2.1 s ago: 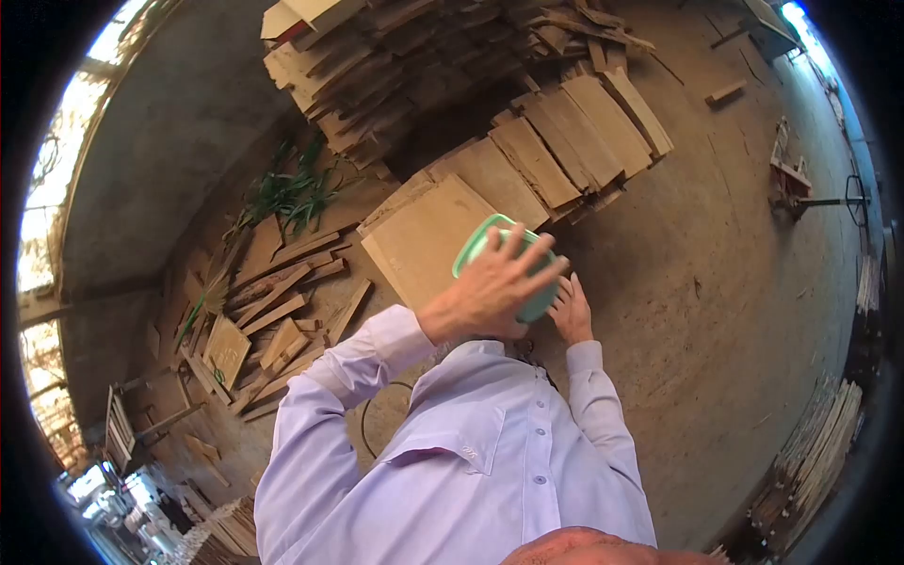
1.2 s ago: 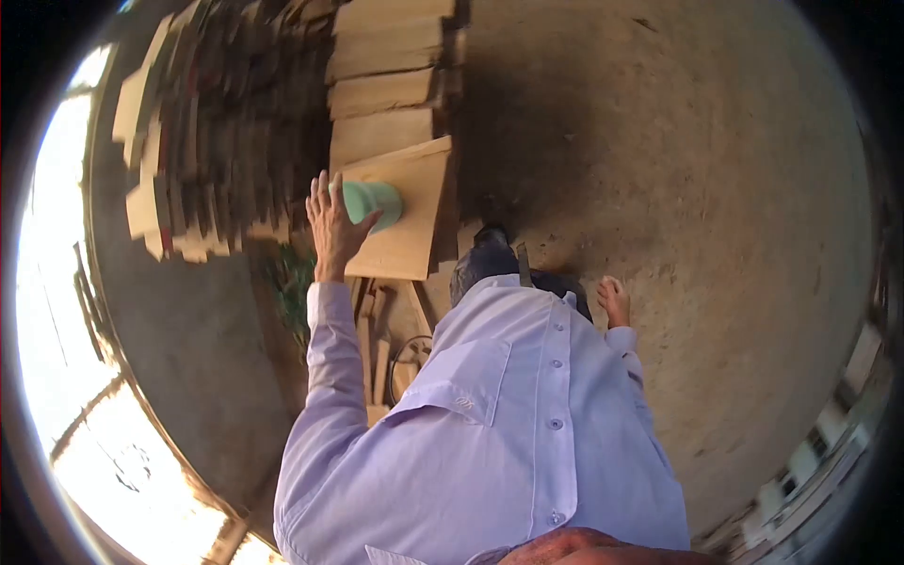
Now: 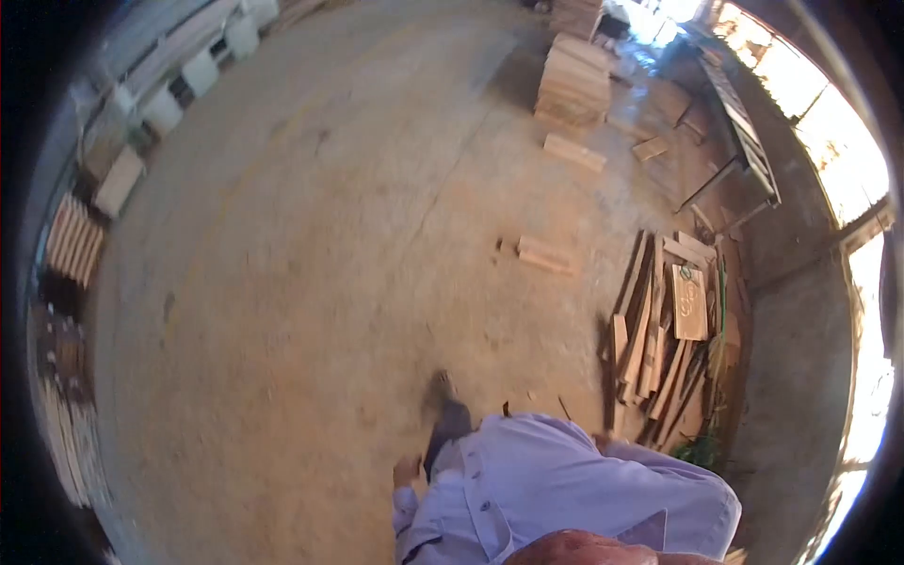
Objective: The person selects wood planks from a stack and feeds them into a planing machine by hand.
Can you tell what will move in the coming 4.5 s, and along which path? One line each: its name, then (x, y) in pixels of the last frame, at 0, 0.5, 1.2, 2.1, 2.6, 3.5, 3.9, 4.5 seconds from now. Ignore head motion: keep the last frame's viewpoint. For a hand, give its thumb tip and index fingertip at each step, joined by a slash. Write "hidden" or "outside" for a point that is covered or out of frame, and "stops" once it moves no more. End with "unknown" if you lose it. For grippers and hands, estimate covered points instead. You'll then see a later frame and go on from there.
left hand: (417, 458)/(413, 455) (395, 389)/(396, 378) (527, 243)/(516, 247) (604, 167)/(596, 171) (633, 125)/(627, 127) (638, 96)/(634, 99) (671, 57)/(668, 57) (641, 53)/(638, 58)
right hand: (588, 436)/(589, 440) (565, 327)/(564, 328) (624, 350)/(619, 354) (679, 250)/(676, 256) (693, 145)/(693, 149) (697, 31)/(693, 29) (668, 74)/(667, 76) (674, 59)/(674, 61)

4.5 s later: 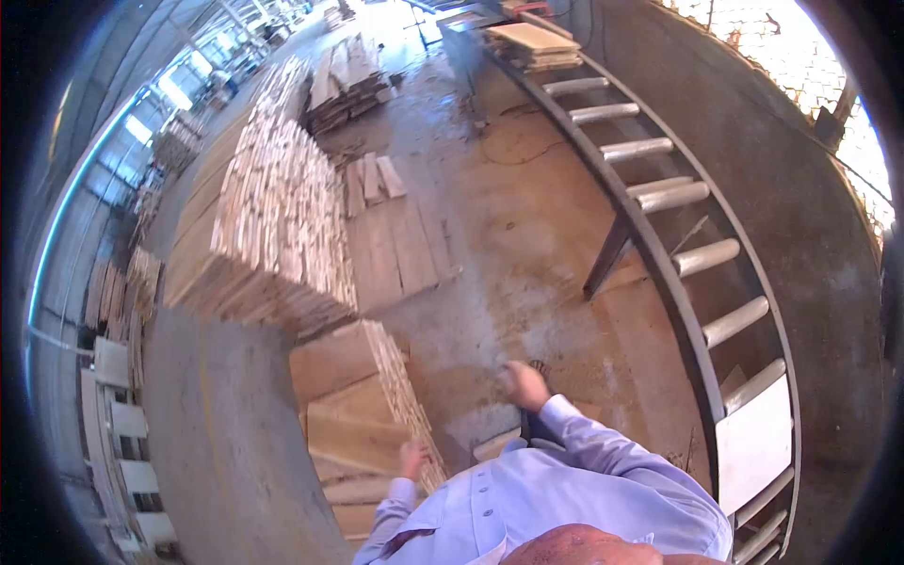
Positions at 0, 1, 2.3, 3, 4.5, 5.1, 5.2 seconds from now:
wide wood plank: (534, 38) (534, 38) (531, 45) (492, 37) (189, 121) (188, 175) (198, 191)
left hand: (414, 435)/(421, 439) (434, 187)/(437, 199) (419, 123)/(419, 130) (447, 41)/(459, 48) (197, 114)/(203, 114) (192, 178)/(192, 183) (199, 187)/(199, 192)
right hand: (501, 381)/(504, 370) (562, 106)/(558, 110) (551, 39)/(557, 46) (486, 40)/(486, 45) (220, 102)/(213, 98) (203, 134)/(197, 136) (211, 138)/(209, 141)

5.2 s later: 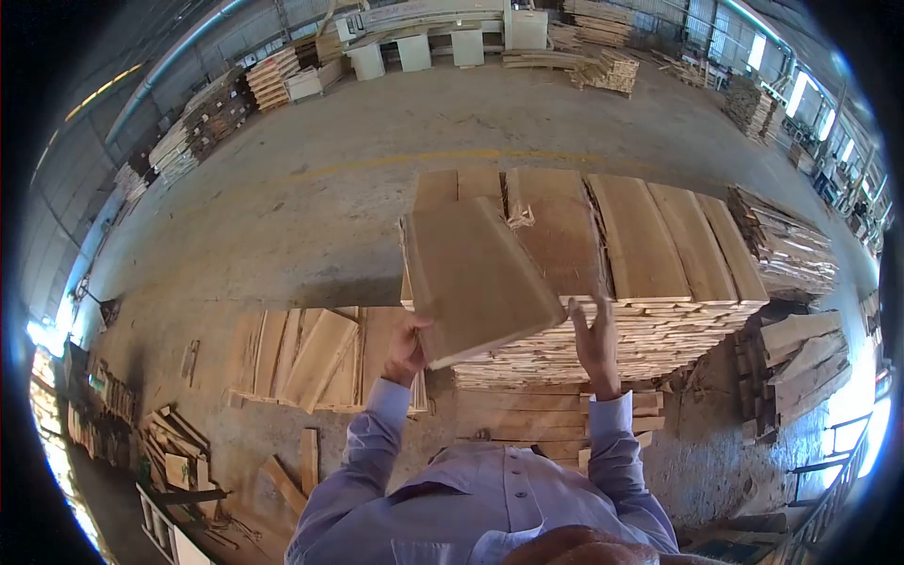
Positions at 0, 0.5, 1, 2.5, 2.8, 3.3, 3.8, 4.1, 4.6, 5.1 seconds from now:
wide wood plank: (477, 280) (454, 290) (445, 234) (454, 234) (455, 231) (449, 228) stops
small bunch of bark scraps: (521, 218) (521, 218) (521, 218) (499, 175) (499, 176) (493, 183) (626, 225) (635, 376) (582, 232) (523, 194)
left hand: (424, 319)/(443, 303) (410, 335)/(407, 334) (407, 258)/(395, 255) (459, 298)/(443, 253) (457, 299)/(440, 254) (497, 212)/(488, 191) (498, 212)/(483, 188) (505, 205)/(492, 181) (501, 187)/(496, 187) (514, 201)/(509, 208)
right hand: (580, 305)/(591, 291) (504, 352)/(501, 342) (477, 276)/(480, 277) (505, 204)/(502, 197) (507, 206)/(507, 206) (502, 203)/(502, 202) (644, 246)/(642, 244) (642, 388)/(637, 388) (587, 272)/(588, 268) (535, 219)/(525, 222)

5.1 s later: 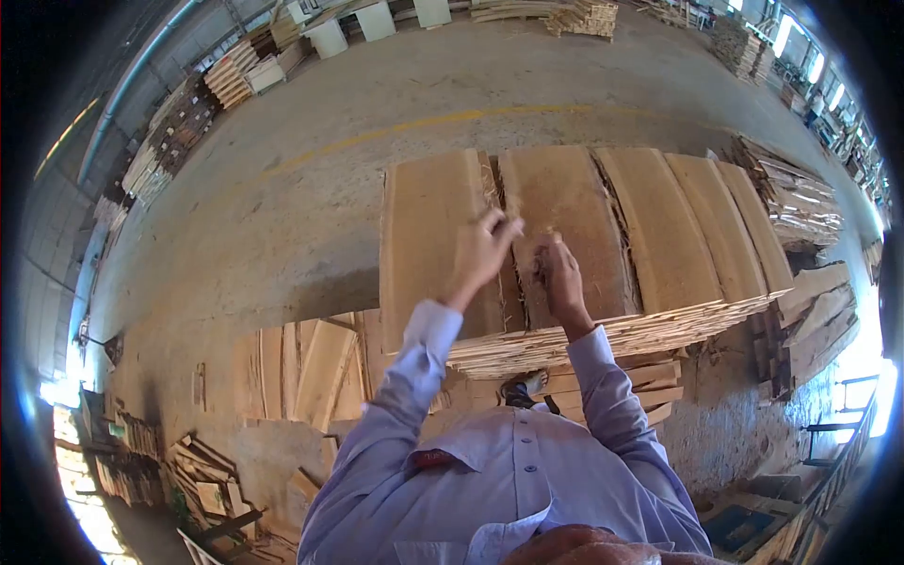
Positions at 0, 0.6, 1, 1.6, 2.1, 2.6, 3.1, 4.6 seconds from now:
small bunch of bark scraps: (542, 257) (641, 382) (626, 478) (584, 555) (571, 564) (621, 545) (603, 546) hidden
left hand: (518, 223)/(513, 230) (519, 318)/(507, 291) (524, 324)/(511, 296) (615, 456)/(625, 435) (592, 485)/(592, 467) (611, 483)/(609, 468) (620, 482)/(617, 468) (595, 466)/(591, 454)
right hand: (548, 242)/(534, 243) (662, 375)/(649, 364) (648, 472)/(638, 469) (595, 559)/(588, 553) (577, 555)/(574, 552) (620, 545)/(616, 546) (605, 542)/(598, 547) outside

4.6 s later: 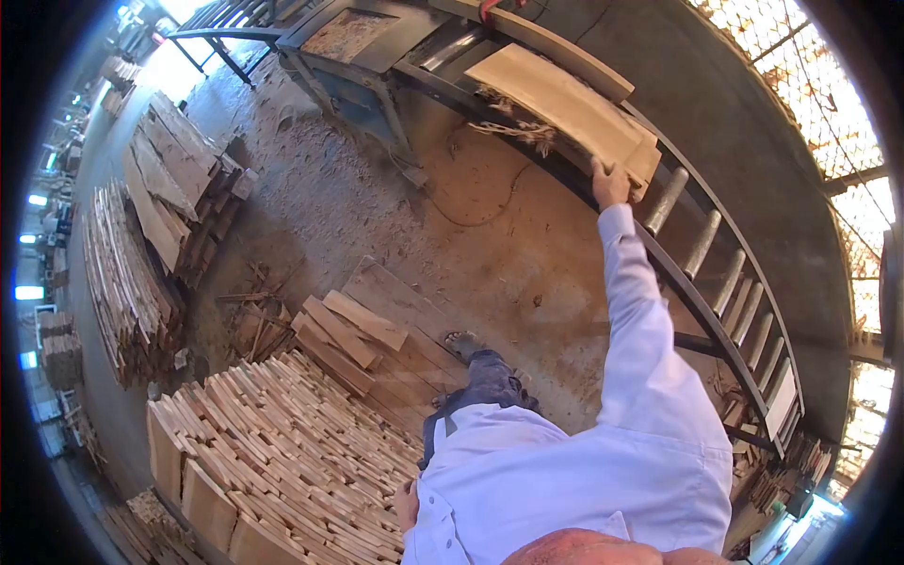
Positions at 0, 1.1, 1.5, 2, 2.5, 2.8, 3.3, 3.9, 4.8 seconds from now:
bark-edged wood plank: (568, 107) (486, 145) (349, 308) (290, 408) (425, 348) (543, 357) (525, 356) (249, 422) outside
long frayed bark strip: (520, 134) (416, 151) (307, 381) (299, 496) (339, 473) (365, 395) (196, 367) hidden hidden
left hand: (416, 481)/(413, 483) (412, 427)/(406, 421) (347, 376)/(332, 362) (294, 503)/(296, 488) (343, 476)/(343, 468) (359, 397)/(364, 392) (293, 382)/(297, 384) (335, 480)/(333, 450) outside
right hand: (592, 159)/(613, 164) (536, 219)/(527, 210) (451, 362)/(440, 343) (401, 420)/(389, 426) (463, 357)/(465, 364) (548, 353)/(544, 357) (558, 343)/(557, 345) (342, 447)/(332, 437) outside

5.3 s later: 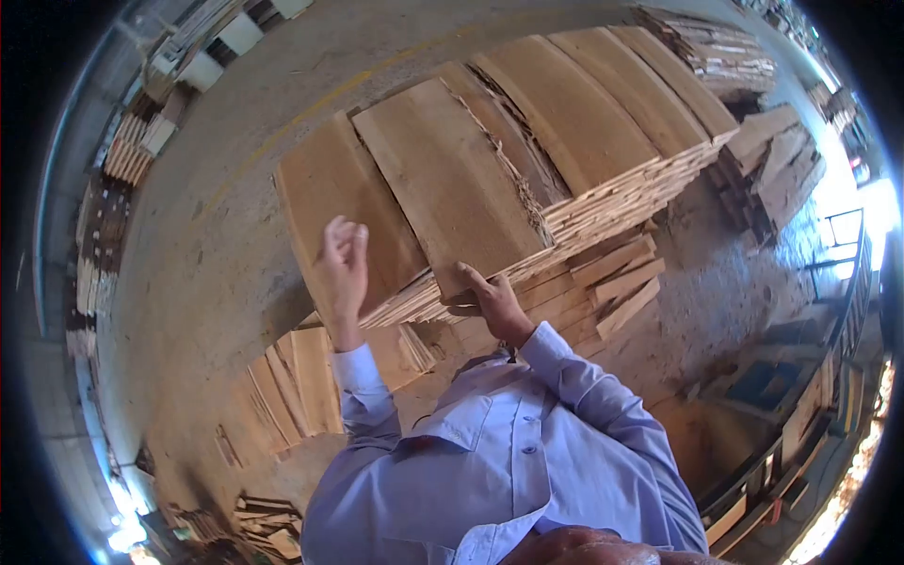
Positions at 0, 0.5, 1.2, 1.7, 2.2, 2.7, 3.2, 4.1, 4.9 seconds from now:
bark-edged wood plank: (449, 184) (441, 165) (425, 174) (442, 156) stops
narrower wood plank: (725, 520) (725, 520) (725, 520) (725, 520) (725, 520) (717, 538) (712, 536) (761, 347) (559, 107)
left hand: (364, 228)/(343, 218) (323, 227)/(287, 236) (335, 231)/(306, 227) (491, 265)/(483, 247) (594, 360)/(593, 347) (608, 367)/(598, 358) (610, 361)/(601, 353) (552, 338)/(540, 338) (468, 343)/(471, 351)
right hand: (467, 266)/(453, 282) (452, 243)/(450, 277) (485, 257)/(469, 270) (648, 457)/(640, 451) (654, 548)/(648, 550) (682, 544)/(672, 552) (675, 556)/(677, 545) (726, 450)/(726, 434) (582, 169)/(573, 163)

